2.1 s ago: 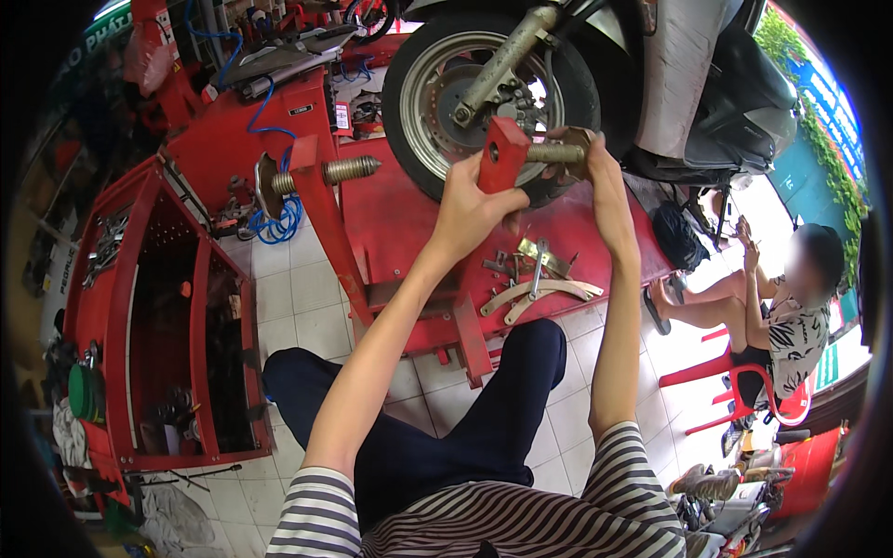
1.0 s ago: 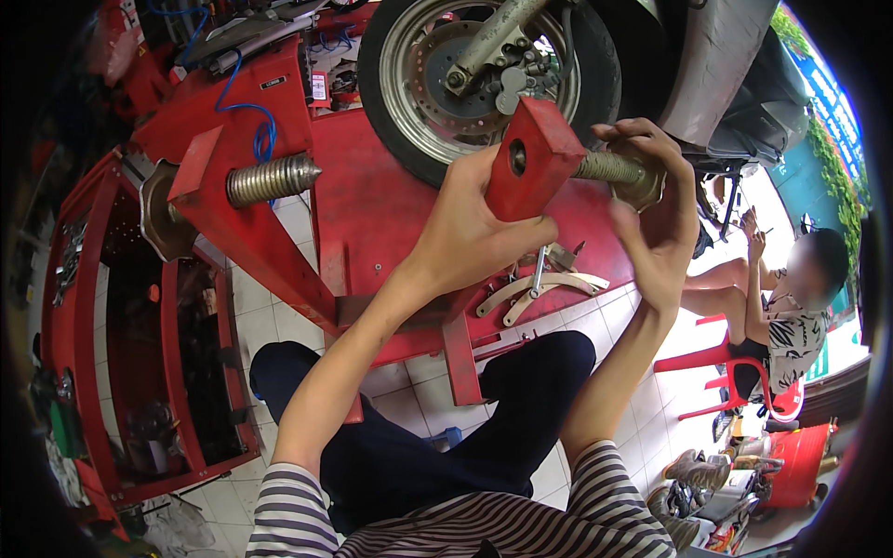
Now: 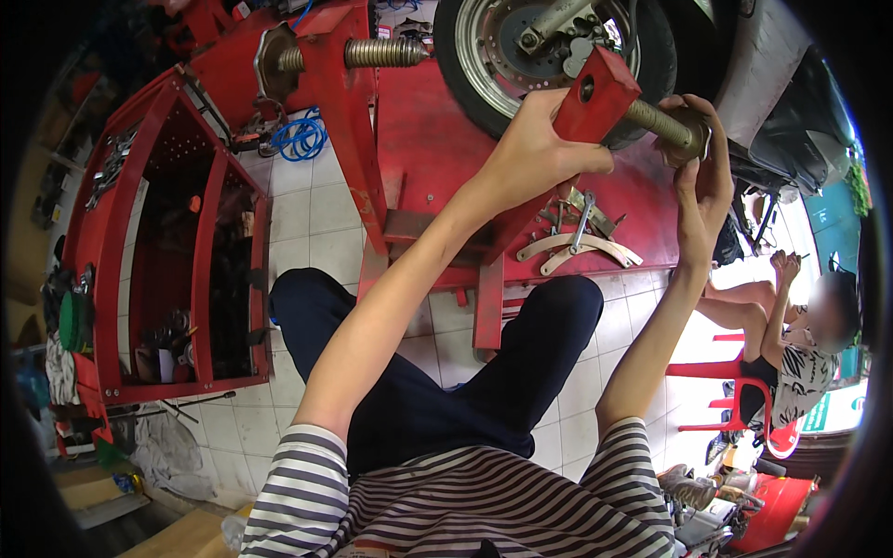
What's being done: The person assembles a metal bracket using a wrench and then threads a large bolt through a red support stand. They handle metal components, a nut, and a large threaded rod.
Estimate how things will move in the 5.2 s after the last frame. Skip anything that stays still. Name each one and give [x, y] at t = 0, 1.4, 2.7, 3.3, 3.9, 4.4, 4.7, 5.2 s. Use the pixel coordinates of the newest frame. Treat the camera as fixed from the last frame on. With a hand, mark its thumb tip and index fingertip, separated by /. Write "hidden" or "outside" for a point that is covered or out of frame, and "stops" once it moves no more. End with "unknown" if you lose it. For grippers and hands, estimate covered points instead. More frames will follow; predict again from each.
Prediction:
large threaded bolt with handwheel: [664, 127] [664, 132] [659, 131] [658, 132] [669, 140] [676, 136] [680, 165] [668, 134]
left hand: [612, 161]/[596, 135] [390, 159]/[369, 139] [383, 160]/[370, 128] [385, 158]/[369, 127] [395, 156]/[375, 134] [388, 155]/[371, 130] [393, 176]/[366, 154] [393, 155]/[373, 136]
right hand: [677, 151]/[689, 100] [700, 146]/[688, 100] [674, 157]/[672, 104] [668, 163]/[682, 107] [714, 172]/[692, 118] [715, 162]/[701, 117] [719, 201]/[696, 159] [676, 161]/[694, 114]

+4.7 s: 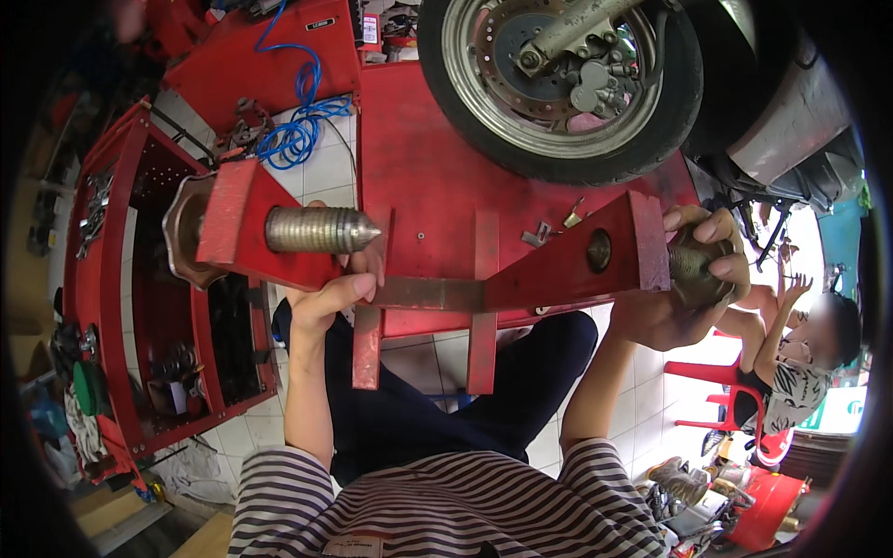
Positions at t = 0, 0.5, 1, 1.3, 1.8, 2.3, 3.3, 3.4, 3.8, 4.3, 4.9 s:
large threaded bolt with handwheel: [691, 265] [685, 233] [678, 226] [671, 232] [655, 225] [658, 242] [661, 240] [657, 239] [649, 224] [660, 235] [657, 239]
left hand: [365, 280]/[334, 248] [363, 251]/[339, 223] [365, 249]/[346, 226] [364, 252]/[340, 226] [359, 248]/[337, 222] [359, 254]/[337, 233] [354, 259]/[333, 234] [354, 258]/[333, 232] [355, 253]/[336, 227] [357, 250]/[338, 226] [365, 252]/[339, 231]
right hand: [722, 320]/[710, 258] [687, 272]/[721, 207] [677, 256]/[719, 191] [685, 258]/[701, 185] [671, 263]/[676, 192] [659, 274]/[718, 214] [716, 253]/[682, 200] [718, 252]/[673, 197] [658, 261]/[676, 187] [661, 263]/[710, 199] [694, 260]/[711, 188]

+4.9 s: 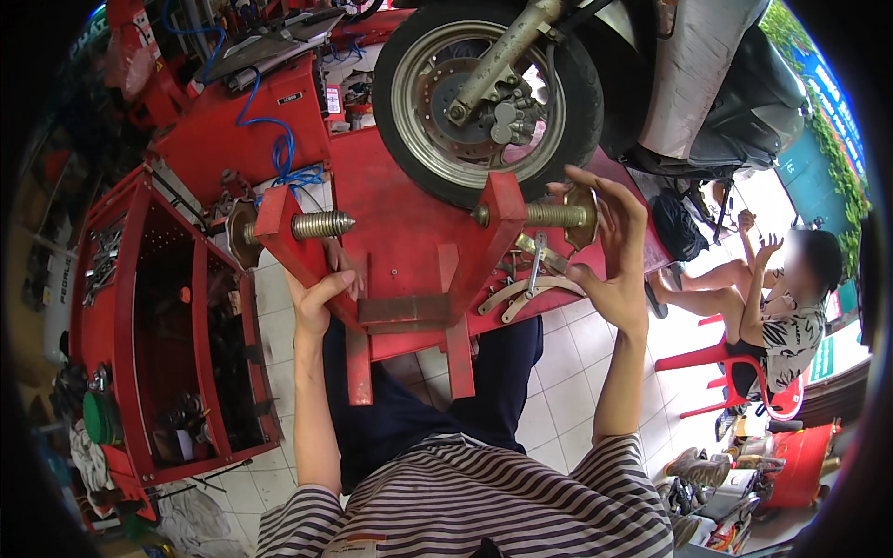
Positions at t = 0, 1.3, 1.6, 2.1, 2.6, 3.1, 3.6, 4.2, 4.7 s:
large threaded bolt with handwheel: [551, 216] [545, 211] [543, 212] [547, 213] [548, 210] [551, 215] [536, 212] [524, 210] [536, 210]
right hand: [582, 221]/[587, 168] [568, 237]/[577, 167] [566, 225]/[574, 171] [596, 208]/[596, 150] [594, 204]/[570, 165] [553, 249]/[581, 166] [555, 248]/[558, 188] [560, 234]/[562, 176] [564, 226]/[585, 166]

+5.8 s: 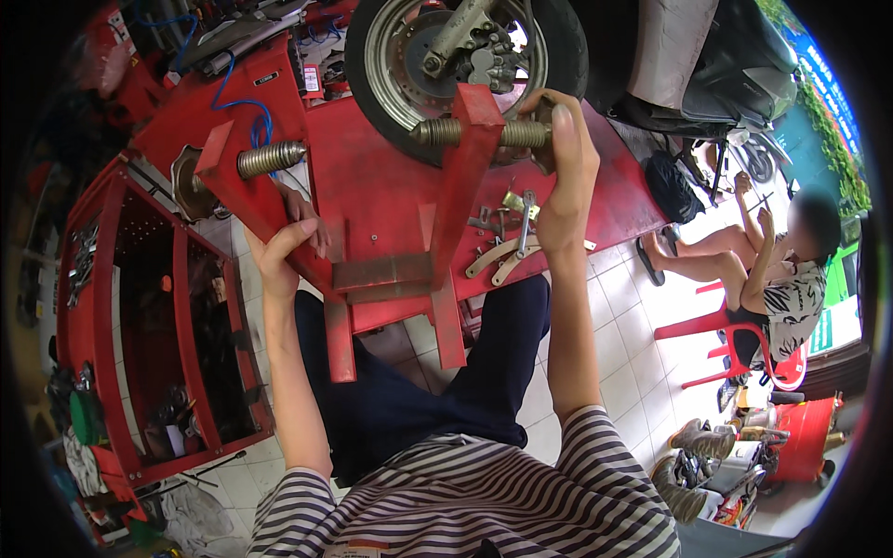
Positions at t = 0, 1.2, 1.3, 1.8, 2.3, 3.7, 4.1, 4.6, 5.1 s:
large threaded bolt with handwheel: [516, 134] [526, 115] [526, 121] [522, 120] [525, 121] [521, 114] [519, 111] [523, 112] [531, 97]
right hand: [552, 113]/[529, 100] [575, 129]/[564, 88] [572, 139]/[559, 89] [561, 125]/[528, 113] [627, 131]/[587, 70] [541, 141]/[549, 86] [563, 112]/[541, 82] [564, 111]/[535, 87] [551, 224]/[553, 223]

